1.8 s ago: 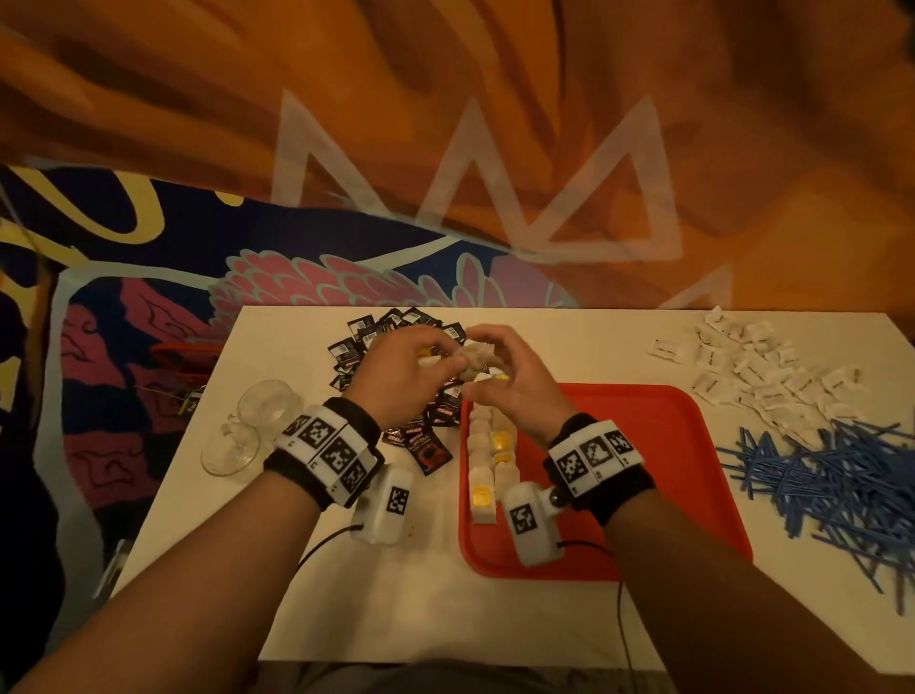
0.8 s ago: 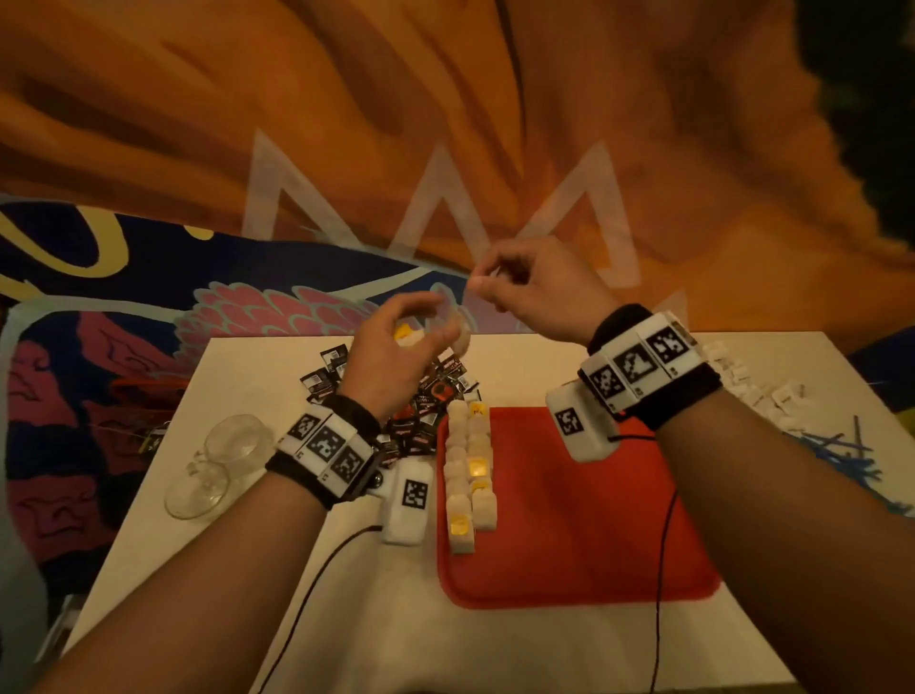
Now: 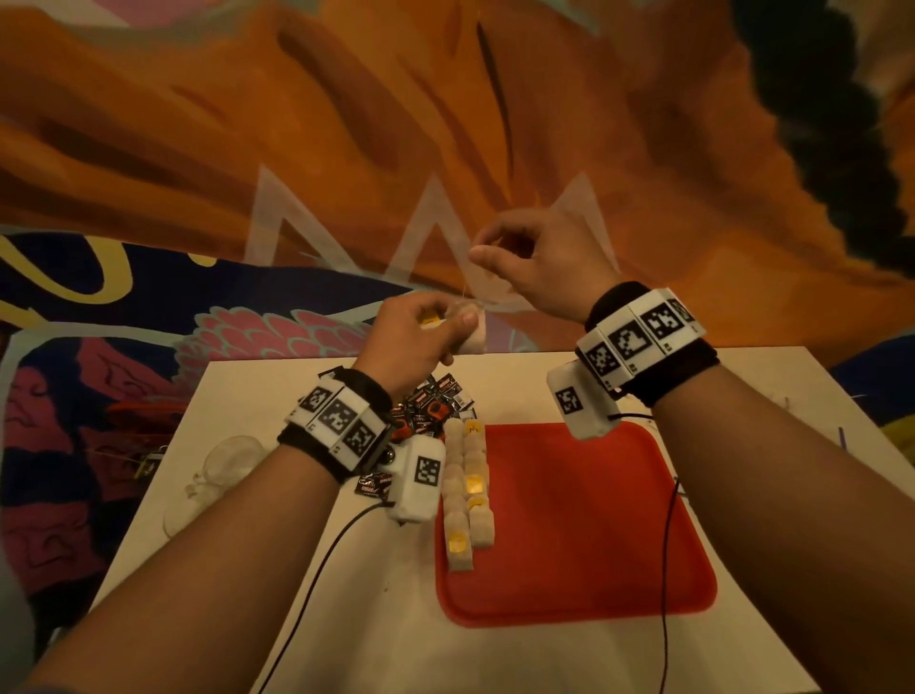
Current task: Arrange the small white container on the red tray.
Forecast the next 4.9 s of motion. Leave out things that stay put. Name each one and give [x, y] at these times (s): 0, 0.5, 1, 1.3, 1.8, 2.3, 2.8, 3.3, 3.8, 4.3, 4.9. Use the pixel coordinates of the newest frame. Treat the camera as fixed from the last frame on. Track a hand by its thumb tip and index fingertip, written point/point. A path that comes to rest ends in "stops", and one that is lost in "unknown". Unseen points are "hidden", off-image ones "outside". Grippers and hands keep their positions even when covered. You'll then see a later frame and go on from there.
white tea bag with yellow tag: [470, 329] [454, 311] [426, 317] [414, 315] [408, 332] [433, 364] [433, 367] [453, 388] [481, 473] [485, 530] [486, 534]
left hand: [471, 312]/[470, 316] [446, 306]/[455, 306] [417, 309]/[424, 310] [410, 315]/[414, 310] [406, 337]/[403, 317] [438, 375]/[440, 352] [440, 377]/[445, 361] [449, 382]/[449, 381] [477, 456]/[469, 462] [460, 571]/[465, 561] [465, 579]/[468, 563]
right hand: [470, 247]/[471, 252] [474, 323]/[470, 329] [438, 392]/[437, 404] [436, 402]/[442, 394] [425, 407]/[420, 404] [441, 361]/[440, 352] [443, 362]/[455, 359] [456, 393]/[457, 392] [476, 480]/[484, 479] [485, 543]/[489, 543] [495, 545]/[503, 541]

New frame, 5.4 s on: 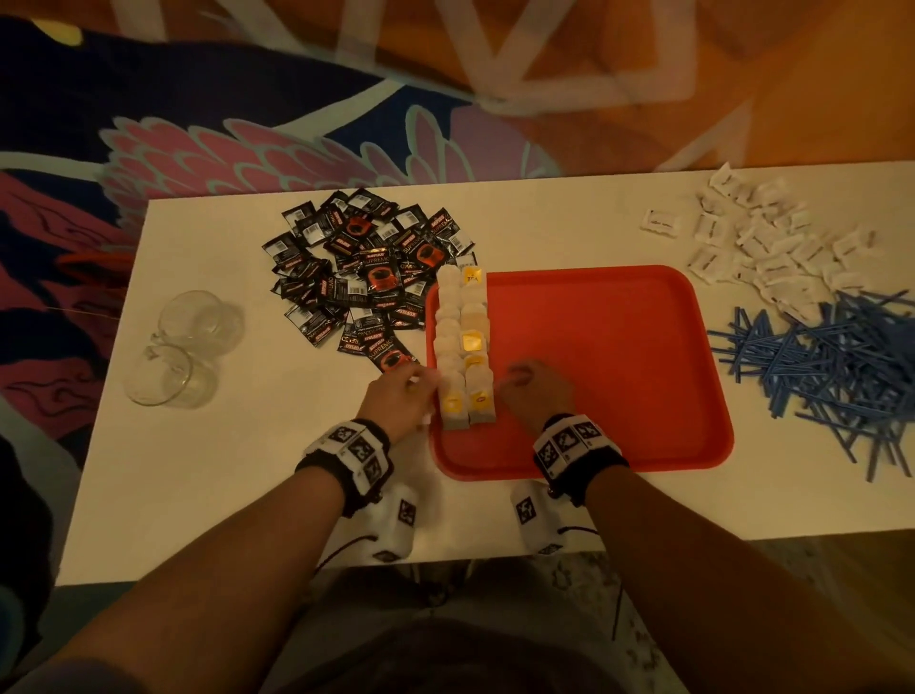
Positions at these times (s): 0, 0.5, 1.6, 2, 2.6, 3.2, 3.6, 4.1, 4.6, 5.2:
white tea bag with yellow tag: hidden [418, 334] [447, 280] [458, 271] [442, 294] [442, 321] [455, 414] [457, 429] stops
white tea bag with yellow tag: hidden hidden hidden hidden hidden hidden hidden hidden [383, 380] [411, 354]
left hand: [436, 367]/[438, 382] [399, 274]/[440, 319] [427, 270]/[431, 268] [429, 235]/[425, 281] [440, 276]/[440, 276] [440, 292]/[439, 298] [432, 353]/[429, 355] [403, 370]/[409, 372] [386, 327]/[409, 338] [374, 314]/[385, 303]
right hand: [502, 378]/[505, 368] [432, 348]/[422, 322] [435, 297]/[439, 273] [455, 278]/[457, 272] [440, 290]/[436, 271] [442, 327]/[447, 323] [468, 407]/[465, 404] [477, 423]/[483, 432] [437, 390]/[444, 376] [427, 346]/[428, 348]

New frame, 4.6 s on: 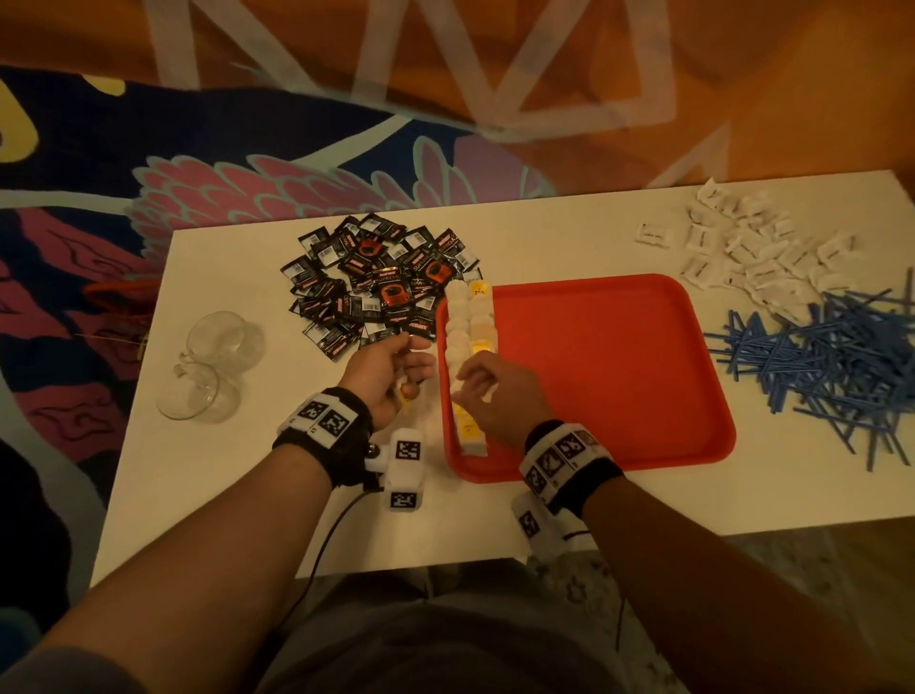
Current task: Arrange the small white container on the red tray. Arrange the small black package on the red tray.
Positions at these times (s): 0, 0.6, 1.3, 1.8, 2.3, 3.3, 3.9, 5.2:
white tea bag with yellow tag: [402, 386] [429, 359] [455, 341] [480, 380] [498, 431] stops
bunch of small black sachets: [375, 323] [375, 323] [375, 323] [375, 323] [375, 323] [375, 323] [388, 336] [343, 386]
left hand: [403, 337]/[425, 346] [393, 325]/[404, 314] [440, 330]/[442, 324] [468, 358]/[470, 354] [471, 449]/[471, 441] [466, 463]/[466, 443] [417, 380]/[414, 340] [320, 376]/[305, 367]
right hand: [453, 393]/[460, 380] [444, 351]/[445, 353] [476, 329]/[476, 330] [487, 379]/[493, 377] [505, 437]/[509, 439] [495, 443]/[498, 405] [507, 419]/[504, 394] [382, 395]/[381, 374]

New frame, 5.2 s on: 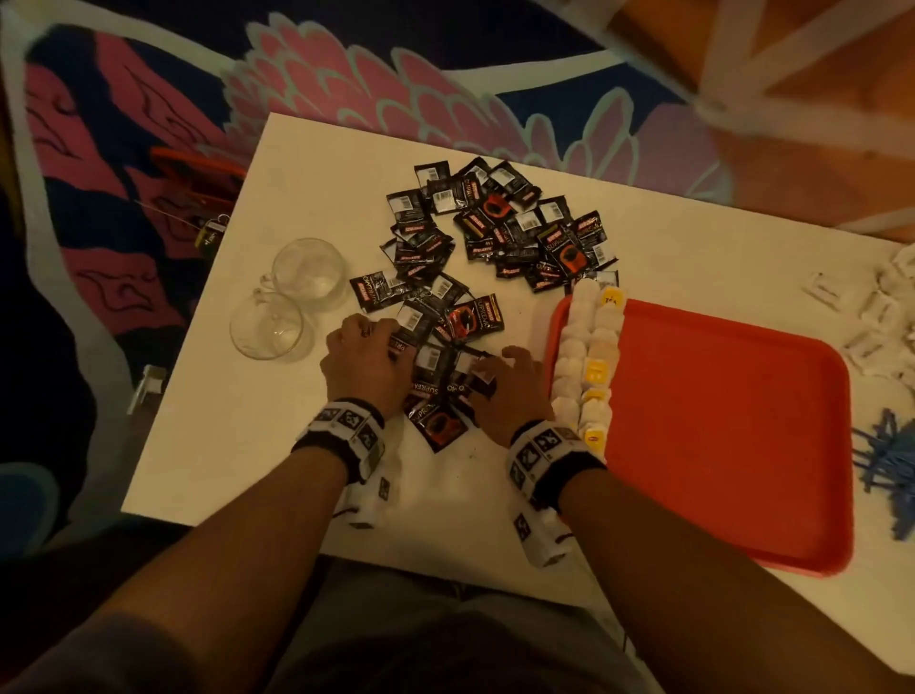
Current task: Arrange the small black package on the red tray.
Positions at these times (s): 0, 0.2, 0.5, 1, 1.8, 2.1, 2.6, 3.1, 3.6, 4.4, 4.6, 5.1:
bunch of small black sachets: [436, 368] [437, 371] [443, 381] [444, 375] [423, 387] [447, 387] [458, 382] [472, 381] [466, 412] [498, 402] [501, 400] [484, 397]
left hand: [412, 348]/[395, 329] [447, 392]/[414, 343] [447, 427]/[438, 378] [461, 396]/[394, 341] [428, 410]/[406, 376] [455, 416]/[434, 383] [462, 407]/[442, 387] [482, 411]/[455, 385] [460, 361]/[489, 393] [505, 379]/[516, 382] [513, 394]/[512, 379] [501, 381]/[494, 360]
right hand: [477, 391]/[478, 364] [469, 401]/[475, 366] [467, 410]/[463, 375] [461, 396]/[484, 366] [482, 417]/[496, 395] [467, 392]/[456, 401] [455, 390]/[467, 393] [456, 381]/[471, 379] [462, 397]/[472, 371] [509, 375]/[526, 357] [528, 369]/[546, 356] [559, 382]/[532, 359]

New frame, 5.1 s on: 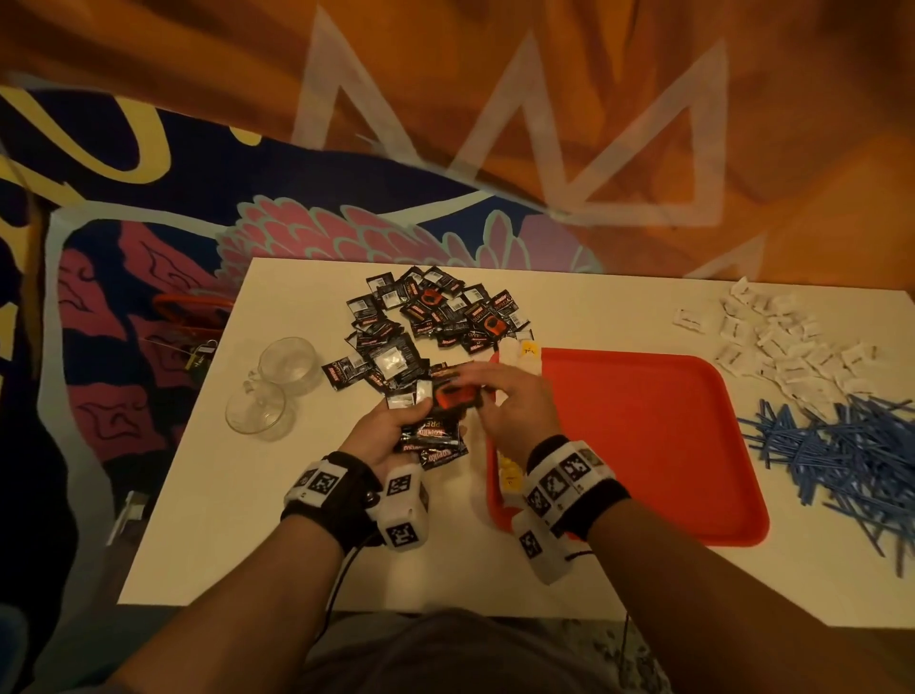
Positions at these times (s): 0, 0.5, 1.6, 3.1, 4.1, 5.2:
bunch of small black sachets: [422, 409] [434, 402] [426, 407] [442, 418] [437, 411] [428, 408]
left hand: [437, 404]/[436, 397] [441, 398]/[435, 382] [422, 384]/[430, 392] [460, 402]/[460, 392] [440, 387]/[437, 380] [425, 405]/[434, 390]
right hand: [475, 393]/[450, 376] [444, 393]/[477, 373] [477, 358]/[479, 347] [452, 367]/[468, 373] [468, 377]/[485, 365] [473, 376]/[479, 369]

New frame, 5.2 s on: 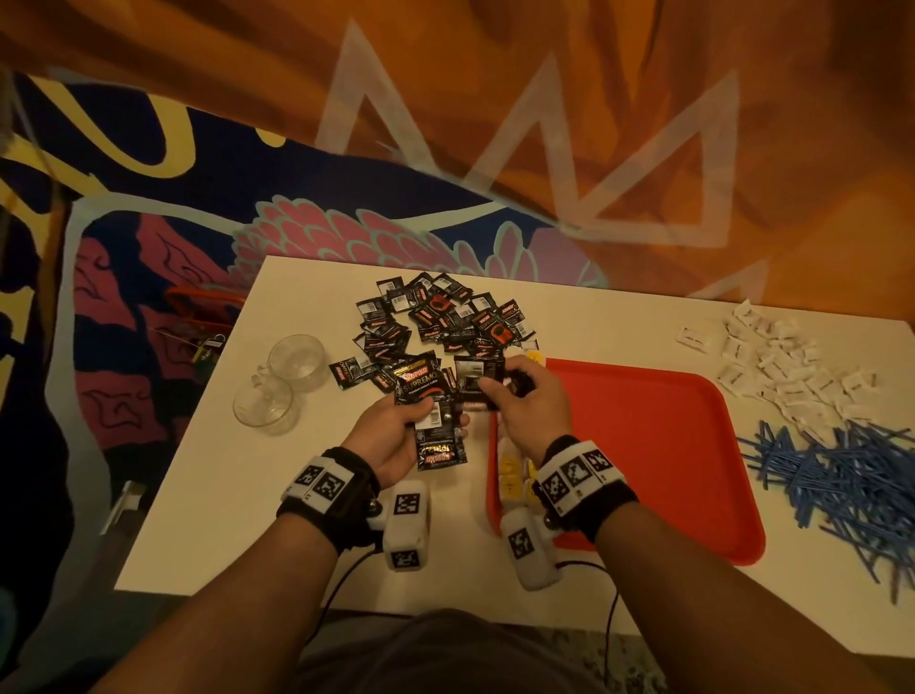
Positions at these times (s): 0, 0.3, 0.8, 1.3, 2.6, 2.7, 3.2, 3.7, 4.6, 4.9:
bunch of small black sachets: [435, 409] [438, 417] [439, 420] [433, 412] [432, 392] [438, 390] [445, 389] [499, 396] [530, 368] [531, 385]
left hand: [432, 406]/[441, 393] [427, 403]/[441, 399] [434, 408]/[436, 388] [431, 397]/[440, 387] [431, 387]/[435, 379] [439, 386]/[443, 379] [433, 378]/[429, 373] [432, 363]/[437, 354] [513, 368]/[521, 366] [529, 388]/[535, 387]
right hand: [481, 380]/[488, 373] [474, 414]/[455, 410] [466, 398]/[477, 378] [500, 391]/[502, 366] [473, 394]/[476, 367] [454, 384]/[475, 371] [474, 369]/[489, 347] [493, 386]/[497, 361] [515, 354]/[513, 320] [520, 370]/[514, 333]

